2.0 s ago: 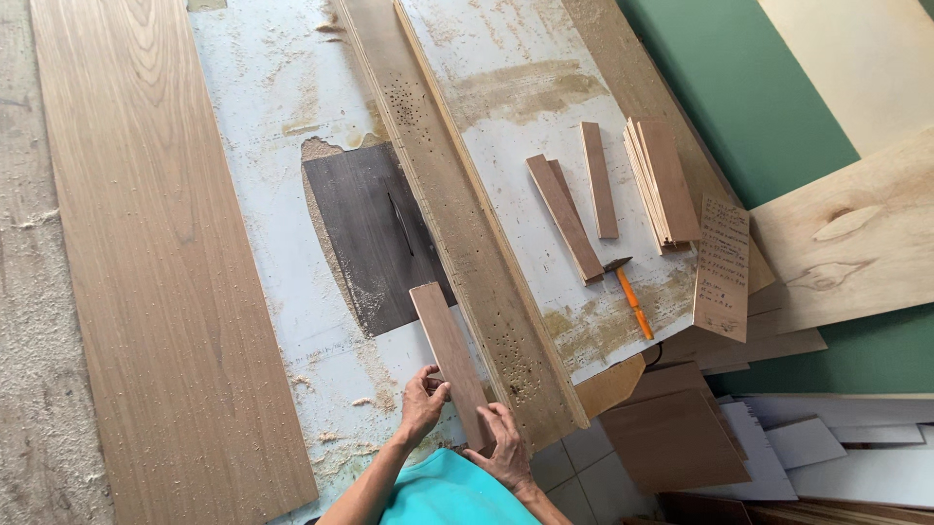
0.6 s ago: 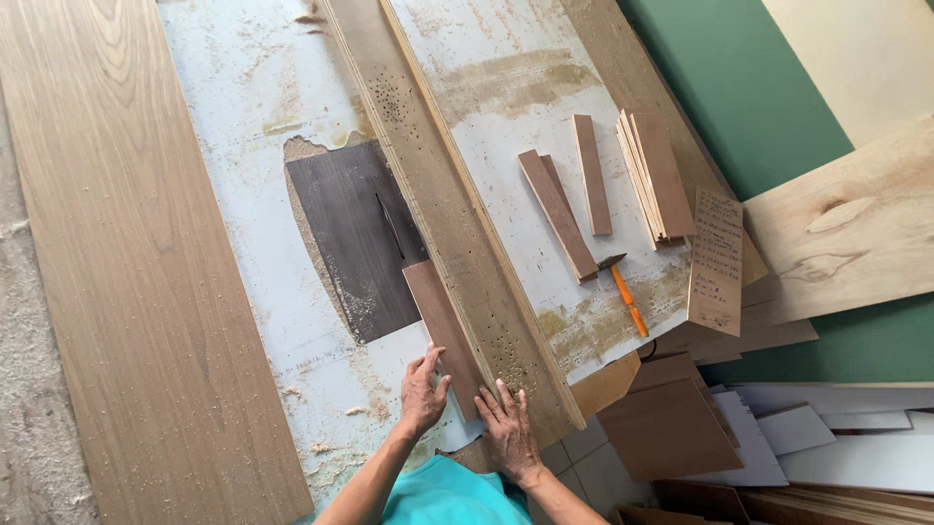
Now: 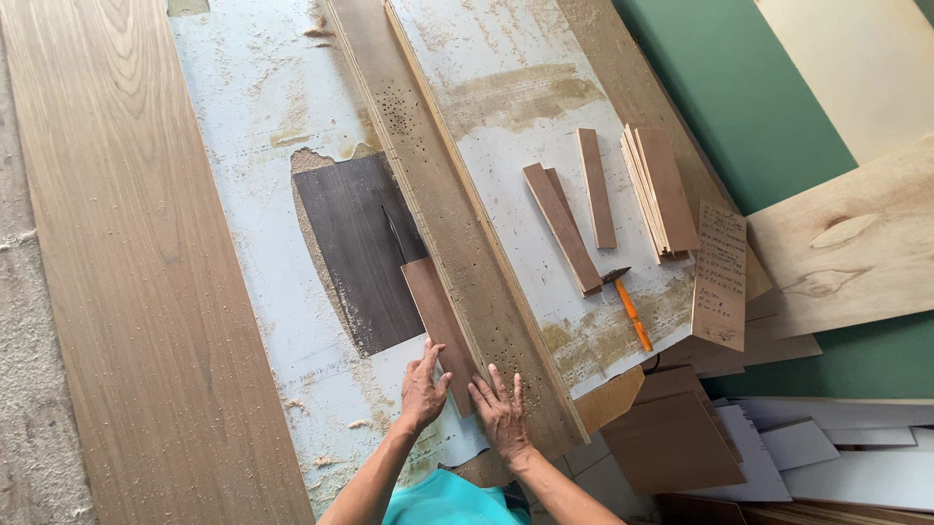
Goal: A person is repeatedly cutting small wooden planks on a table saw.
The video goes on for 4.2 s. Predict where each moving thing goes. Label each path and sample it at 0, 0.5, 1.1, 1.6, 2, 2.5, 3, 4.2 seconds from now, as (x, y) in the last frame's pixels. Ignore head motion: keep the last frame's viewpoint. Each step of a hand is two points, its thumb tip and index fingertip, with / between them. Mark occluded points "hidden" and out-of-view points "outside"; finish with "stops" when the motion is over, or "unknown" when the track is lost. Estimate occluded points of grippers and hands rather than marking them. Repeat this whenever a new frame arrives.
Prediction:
narrow wooden plank: (439, 335) (431, 312) (418, 277) (404, 252) (399, 233) (389, 206) (384, 185) (275, 150)
thin wooden offcut: hidden hidden hidden hidden hidden hidden (374, 194) (235, 206)
left hand: (451, 381)/(447, 350) (441, 357)/(437, 330) (445, 373)/(440, 343) (392, 376)/(380, 346) (381, 376)/(368, 346) (381, 379)/(367, 346) (382, 379)/(367, 347) (382, 366)/(358, 340)
right hand: (483, 408)/(467, 387) (474, 387)/(459, 363) (453, 351)/(445, 329) (448, 315)/(432, 299) (436, 305)/(426, 283) (425, 270)/(416, 256) (417, 243)/(407, 234) (274, 231)/(281, 212)

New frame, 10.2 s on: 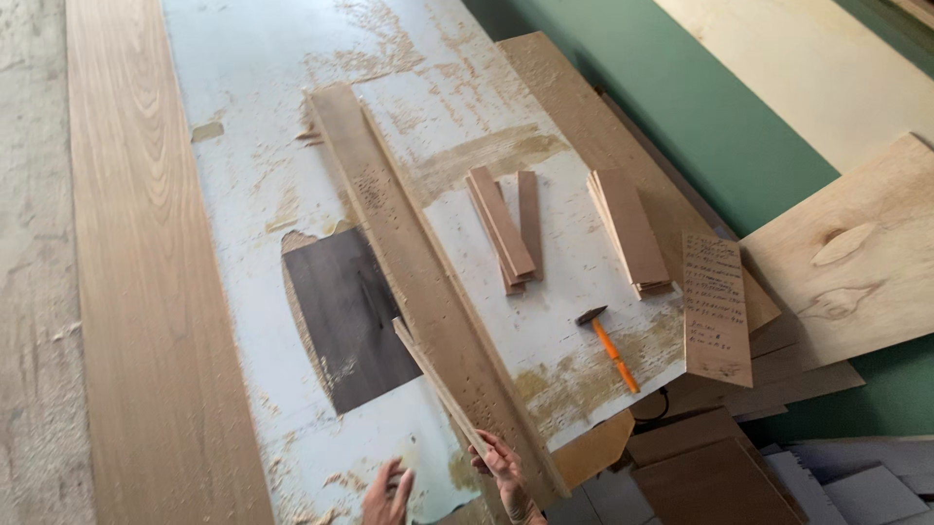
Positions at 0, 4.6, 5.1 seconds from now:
reddish wooden plank: (441, 388) hidden (417, 421)
right hand: (489, 455)/(473, 439) (496, 326)/(512, 300) (463, 471)/(466, 446)

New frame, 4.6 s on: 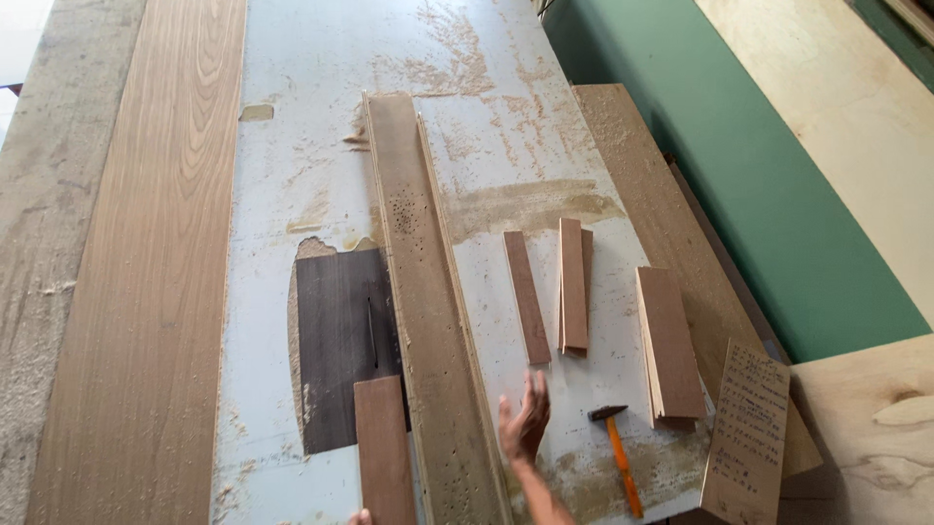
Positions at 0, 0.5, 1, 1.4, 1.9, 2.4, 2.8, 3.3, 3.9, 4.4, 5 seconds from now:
reddish wooden plank: hidden (394, 485) (386, 495) (366, 510) (387, 518) (392, 504) (387, 488) (383, 457) (381, 425) (378, 398) (376, 373)
right hand: (505, 400)/(530, 376) outside outside outside outside outside outside outside/(405, 518) (419, 524)/(403, 482) (411, 489)/(401, 453) (413, 452)/(398, 424)

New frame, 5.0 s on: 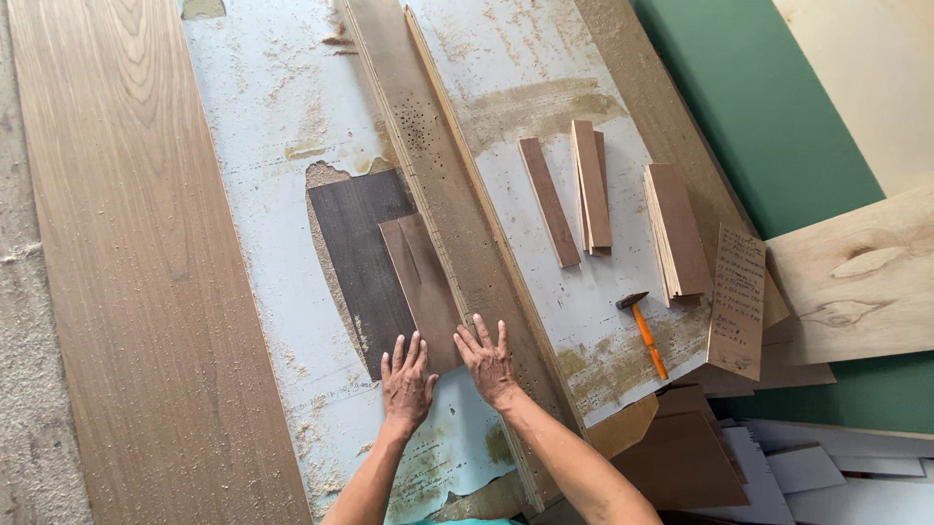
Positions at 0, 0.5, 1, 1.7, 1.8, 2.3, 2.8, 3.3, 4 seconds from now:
reddish wooden plank: (423, 295) (415, 274) (405, 249) (396, 223) (396, 222) (401, 205) (388, 175) (373, 130) (550, 151)
cut wooden strip: hidden hidden hidden hidden hidden (376, 218) (333, 245) (329, 292) (331, 270)
left hand: (437, 380)/(426, 343) (429, 360)/(417, 324) (420, 330)/(408, 295) (410, 302)/(398, 267) (410, 301)/(398, 265) (401, 284)/(392, 251) (368, 308)/(355, 276) (379, 339)/(347, 321) (350, 330)/(330, 305)
right hand: (473, 360)/(454, 339) (468, 343)/(450, 321) (458, 317)/(439, 295) (449, 290)/(430, 269) (448, 289)/(430, 267) (442, 272)/(425, 254) (427, 232)/(409, 215) (375, 192)/(395, 168) (558, 206)/(567, 191)

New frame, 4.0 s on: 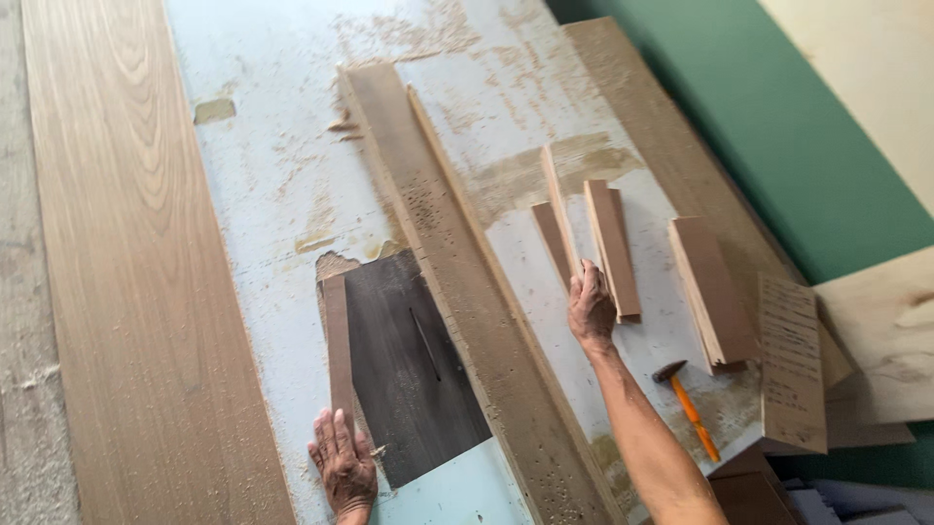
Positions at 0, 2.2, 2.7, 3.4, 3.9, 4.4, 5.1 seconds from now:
reddish wooden plank: (562, 216) (621, 248) stops
cut wooden strip: (341, 357) (597, 242) stops
wide wooden plank: (715, 289) (715, 289) (713, 287) (489, 490) (486, 513) (491, 488) (487, 491)
right hand: (575, 284)/(583, 265) (675, 421)/(687, 408) (711, 358)/(741, 335) outside outside outside outside

